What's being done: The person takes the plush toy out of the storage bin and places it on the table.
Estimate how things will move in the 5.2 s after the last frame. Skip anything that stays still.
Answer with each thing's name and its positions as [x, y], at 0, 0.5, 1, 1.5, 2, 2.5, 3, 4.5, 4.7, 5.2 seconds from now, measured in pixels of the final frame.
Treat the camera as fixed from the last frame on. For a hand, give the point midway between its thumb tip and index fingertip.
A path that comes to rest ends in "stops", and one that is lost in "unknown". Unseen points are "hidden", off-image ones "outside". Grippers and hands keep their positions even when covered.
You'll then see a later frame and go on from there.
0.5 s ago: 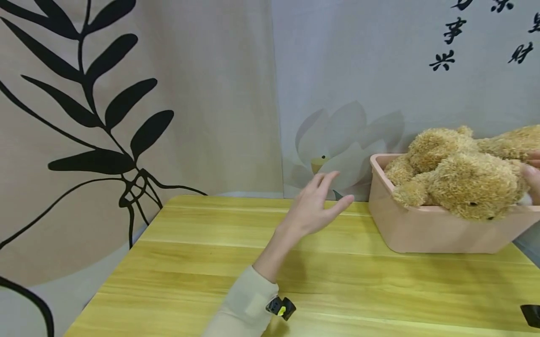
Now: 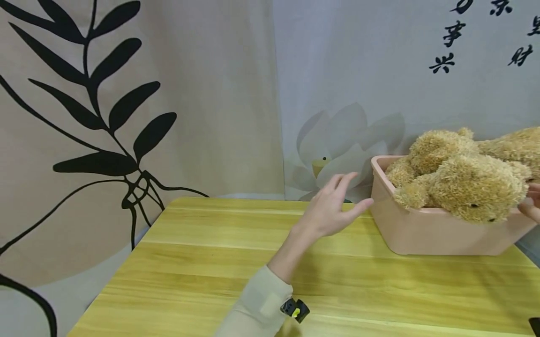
pink plastic storage bin: [454, 217] [446, 218] [442, 219] [408, 216] [385, 216] [381, 215] stops
tan teddy bear: [467, 188] [467, 188] [467, 188] [411, 186] [378, 185] [370, 185] [375, 173] [283, 148] [271, 156] [256, 194]
left hand: [360, 187] [378, 186] [403, 181] [398, 184] [372, 183] [362, 183] [363, 171] [265, 146] [254, 149] [245, 164]

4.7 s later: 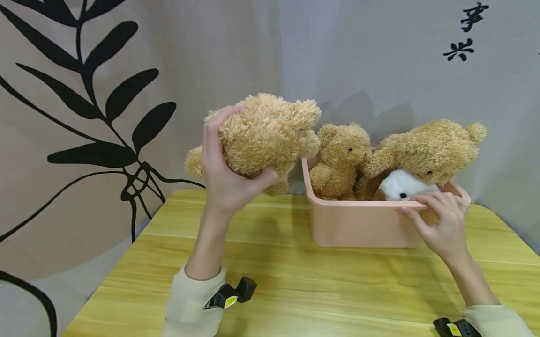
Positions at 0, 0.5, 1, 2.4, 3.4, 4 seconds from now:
tan teddy bear: [260, 143] [251, 183] [257, 198] [261, 188] [261, 185] [260, 184]
left hand: [249, 137] [244, 153] [250, 171] [245, 156] [243, 150] [280, 146]

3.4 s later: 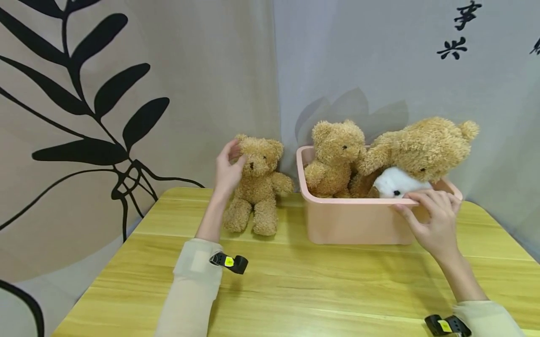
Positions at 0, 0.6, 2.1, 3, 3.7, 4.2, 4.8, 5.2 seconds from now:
tan teddy bear: [334, 160] [334, 160] [338, 163] [338, 160] [333, 139] [318, 99] [256, 93] [217, 108]
left hand: [237, 147] [275, 144] [331, 147] [330, 146] [315, 117] [289, 78] [228, 66] [196, 73]

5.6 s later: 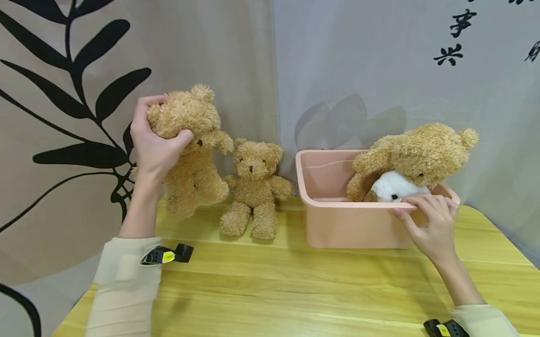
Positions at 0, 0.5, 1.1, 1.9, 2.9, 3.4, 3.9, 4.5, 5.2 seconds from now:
tan teddy bear: [189, 152] [180, 181] [181, 190] [183, 197] [188, 193] stops
left hand: [174, 114] [166, 141] [169, 156] [178, 165] [186, 158] [181, 153] [199, 141] [246, 140] [323, 155]

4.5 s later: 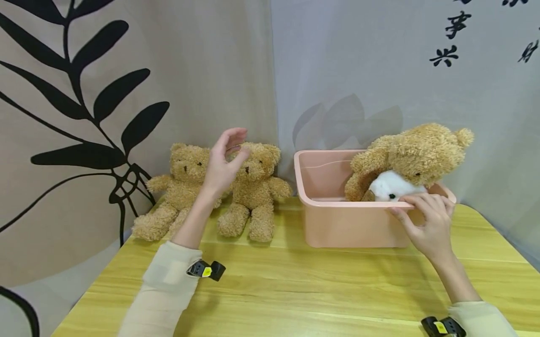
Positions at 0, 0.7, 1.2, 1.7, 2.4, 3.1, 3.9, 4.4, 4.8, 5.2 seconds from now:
tan teddy bear: [406, 158] [406, 158] [406, 158] [406, 158] [404, 156] [344, 148] [341, 161] [342, 161] [342, 161] [342, 154]
left hand: [243, 140] [319, 155] [350, 152] [383, 147] [379, 136] [327, 115] [327, 143] [339, 146] [335, 151] [332, 143]

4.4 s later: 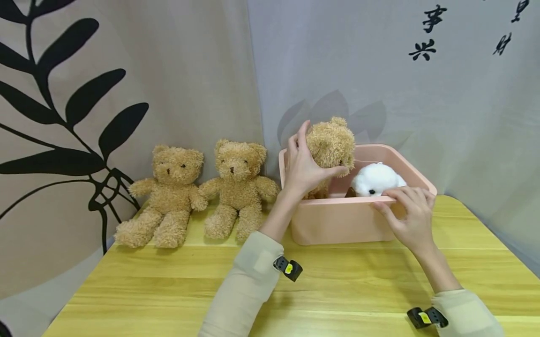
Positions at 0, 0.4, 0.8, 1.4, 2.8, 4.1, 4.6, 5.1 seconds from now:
tan teddy bear: [327, 158] [327, 158] [326, 152] [308, 125] [178, 162] hidden hidden hidden
left hand: [323, 143] [319, 148] [316, 141] [289, 115] [135, 135] unknown

